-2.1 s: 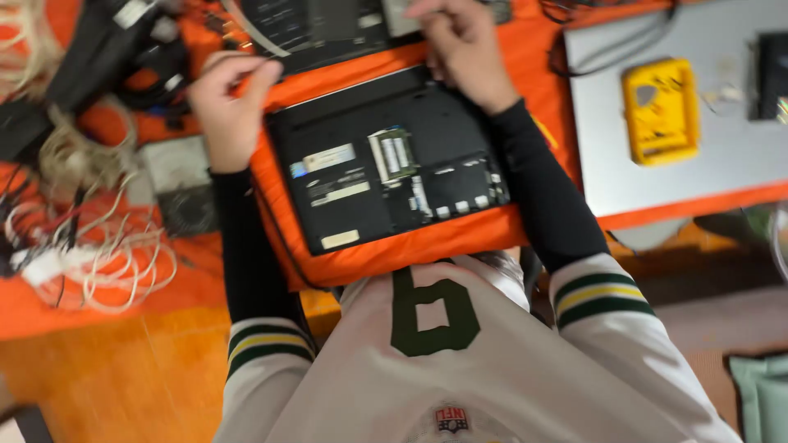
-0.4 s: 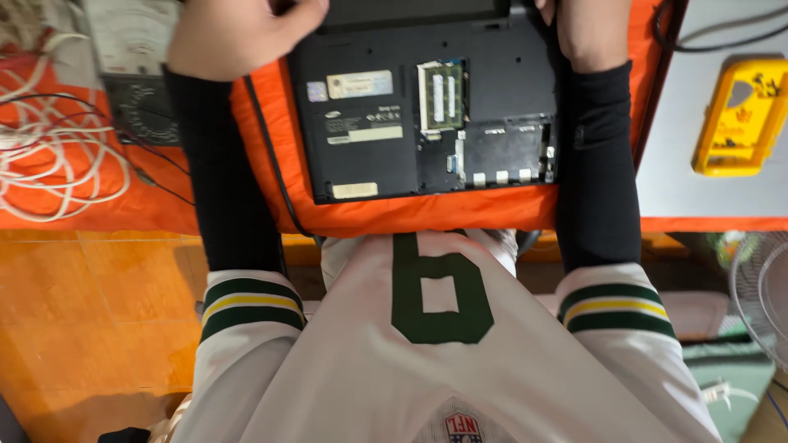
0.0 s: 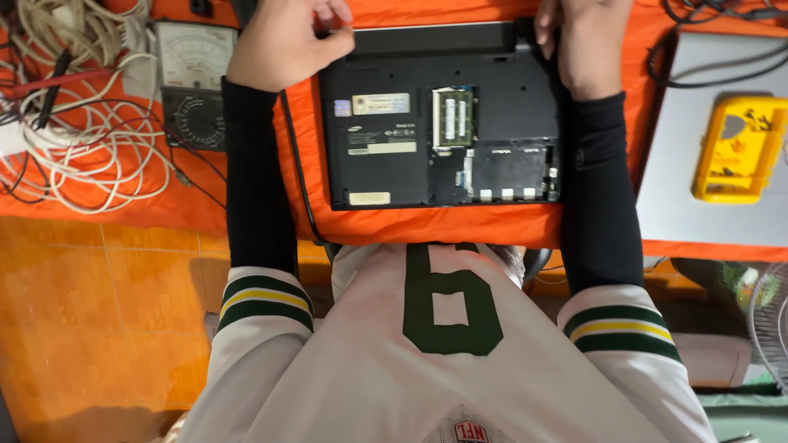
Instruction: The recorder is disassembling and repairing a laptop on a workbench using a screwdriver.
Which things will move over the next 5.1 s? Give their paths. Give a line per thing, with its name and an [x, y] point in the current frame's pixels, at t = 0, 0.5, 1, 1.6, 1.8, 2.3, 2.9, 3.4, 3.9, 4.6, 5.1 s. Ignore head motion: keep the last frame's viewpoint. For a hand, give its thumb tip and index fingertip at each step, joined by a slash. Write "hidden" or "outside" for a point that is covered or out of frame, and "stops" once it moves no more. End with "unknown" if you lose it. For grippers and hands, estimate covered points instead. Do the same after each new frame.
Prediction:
yellow and red screwdriver: [633, 136] [633, 136] [633, 136] [637, 108] [636, 110] [785, 57] [714, 86] [657, 95] [630, 115] [609, 155] [603, 166]
clear red-tinted screwdriver: hidden [592, 109] [592, 109] [606, 118] [602, 125] [585, 123] stops
left hand: [348, 34]/[344, 21] [342, 26]/outside [485, 190]/[454, 111] [472, 192]/[426, 95] [468, 191]/[421, 93] [470, 189]/[418, 104] [467, 193]/[407, 113] [472, 187]/[413, 112] [471, 189]/[411, 115] [465, 200]/[409, 125] [467, 209]/[412, 131]
right hand: outside/[553, 18] outside [603, 145]/[628, 126] [638, 139]/[657, 130] [636, 140]/[660, 128] outside [775, 82]/outside [688, 88]/[735, 30] [662, 118]/[676, 73] [586, 161]/[591, 160] [575, 170]/[590, 158]

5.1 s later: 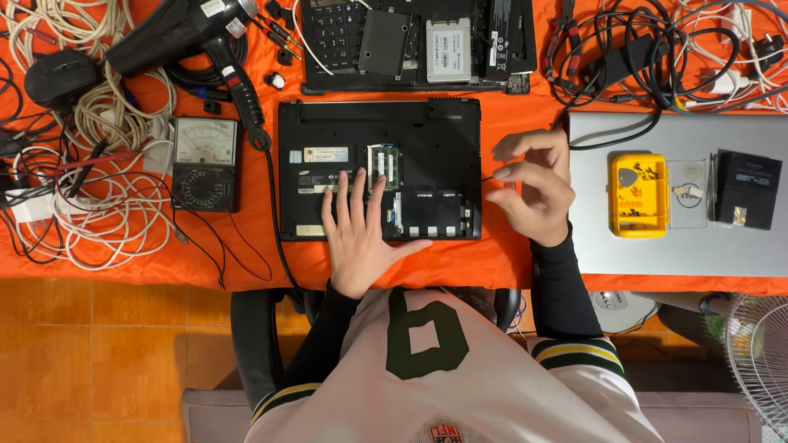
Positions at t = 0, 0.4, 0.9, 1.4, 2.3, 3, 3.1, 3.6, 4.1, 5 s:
yellow and red screwdriver: [505, 176] [506, 159] [501, 159] [503, 165] [507, 163] [508, 147] [512, 145] [509, 148] [506, 155] [524, 143]
left hand: [428, 240]/[376, 178] [428, 229]/[376, 168] [424, 223]/[370, 164] [423, 233]/[370, 170] [465, 228]/[413, 169] [465, 222]/[413, 174] [464, 222]/[412, 170] [466, 224]/[414, 170] [463, 226]/[411, 171] [476, 213]/[426, 154]
right hand: [490, 184]/[499, 174] [515, 155]/[516, 139] [508, 163]/[518, 139] [497, 162]/[516, 145] [497, 165]/[520, 135] [501, 151]/[534, 115] [515, 144]/[542, 111] [513, 151]/[539, 110] [507, 158]/[529, 126] [503, 142]/[533, 116]

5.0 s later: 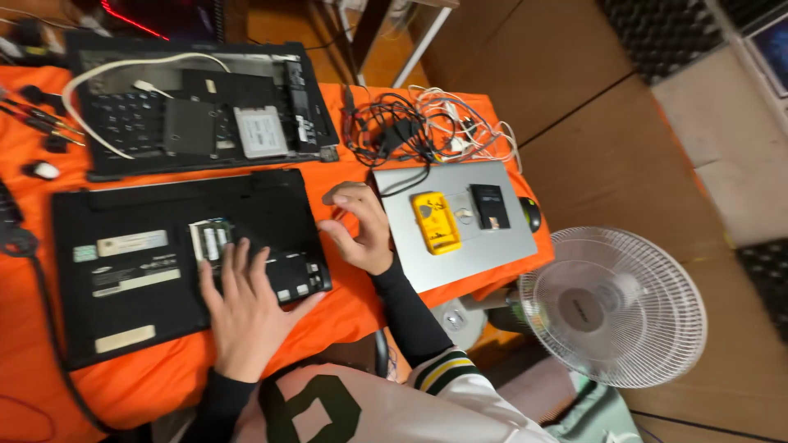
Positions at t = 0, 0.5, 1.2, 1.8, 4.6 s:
yellow and red screwdriver: [339, 215] [331, 209] [325, 219] [320, 226] hidden
left hand: [321, 291]/[258, 248] [309, 293]/[244, 249] [311, 302]/[243, 256] [302, 309]/[238, 272] [298, 291]/[243, 253]

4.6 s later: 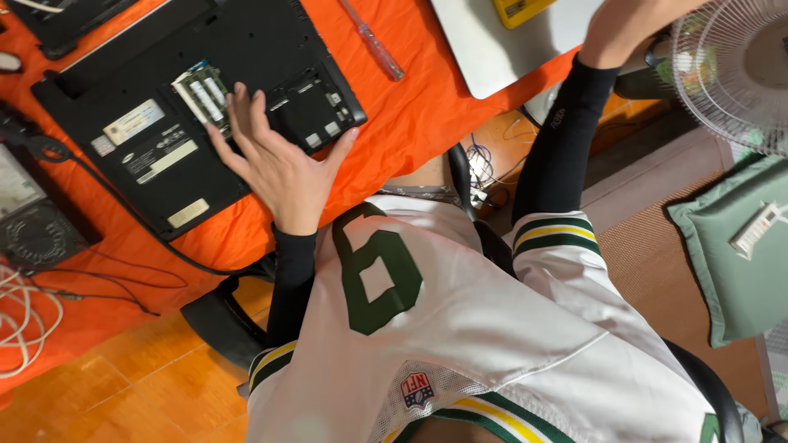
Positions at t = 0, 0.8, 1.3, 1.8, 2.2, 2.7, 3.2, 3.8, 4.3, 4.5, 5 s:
yellow and red screwdriver: hidden hidden hidden hidden outside outside [498, 57] [396, 95] [384, 95] [363, 112] [353, 130]
left hand: [349, 127]/[256, 93] [353, 135]/[259, 103] [356, 137]/[262, 105] [353, 138]/[262, 107] [357, 137]/[263, 107] [358, 137]/[265, 106] [354, 132]/[257, 105] [350, 132]/[253, 104] [351, 131]/[251, 99] stops

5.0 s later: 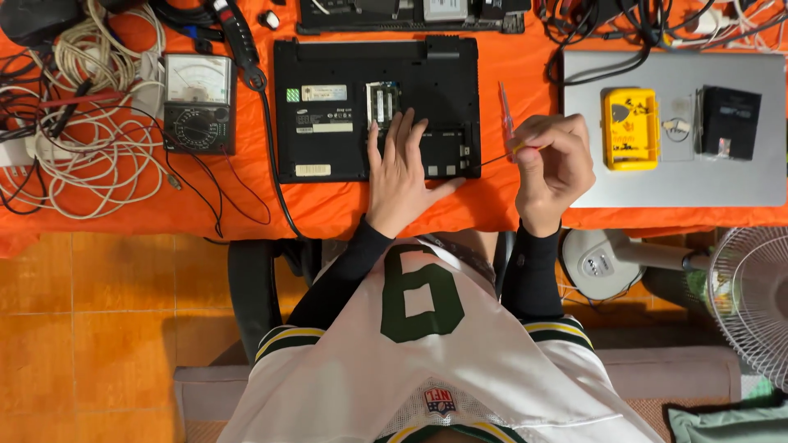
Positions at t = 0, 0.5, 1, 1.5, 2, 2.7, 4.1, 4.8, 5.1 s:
right hand: [516, 143]/[527, 139] [504, 149]/[525, 141] [529, 154]/[528, 137] [529, 159]/[534, 141] [532, 158]/[539, 144] [508, 171]/[533, 149] [529, 157]/[546, 142] [496, 160]/[533, 151] [520, 156]/[552, 141]

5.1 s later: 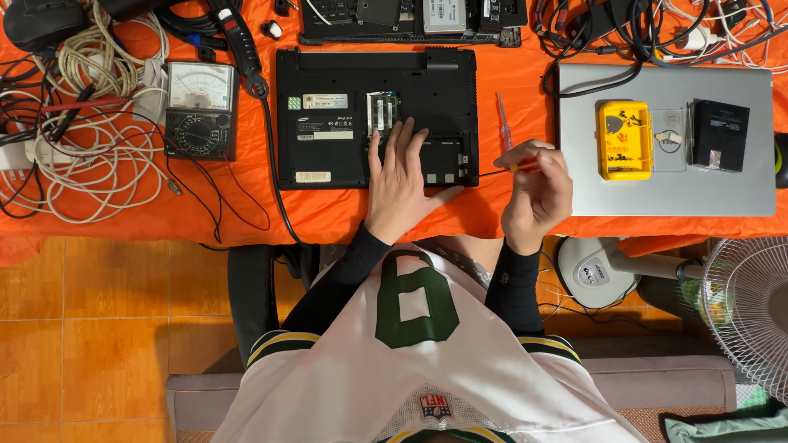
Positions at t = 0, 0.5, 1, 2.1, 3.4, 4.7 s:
right hand: [512, 167]/[541, 151] [508, 160]/[536, 159] [508, 166]/[536, 159] [509, 171]/[533, 157] [519, 172]/[544, 159] [528, 171]/[543, 159]

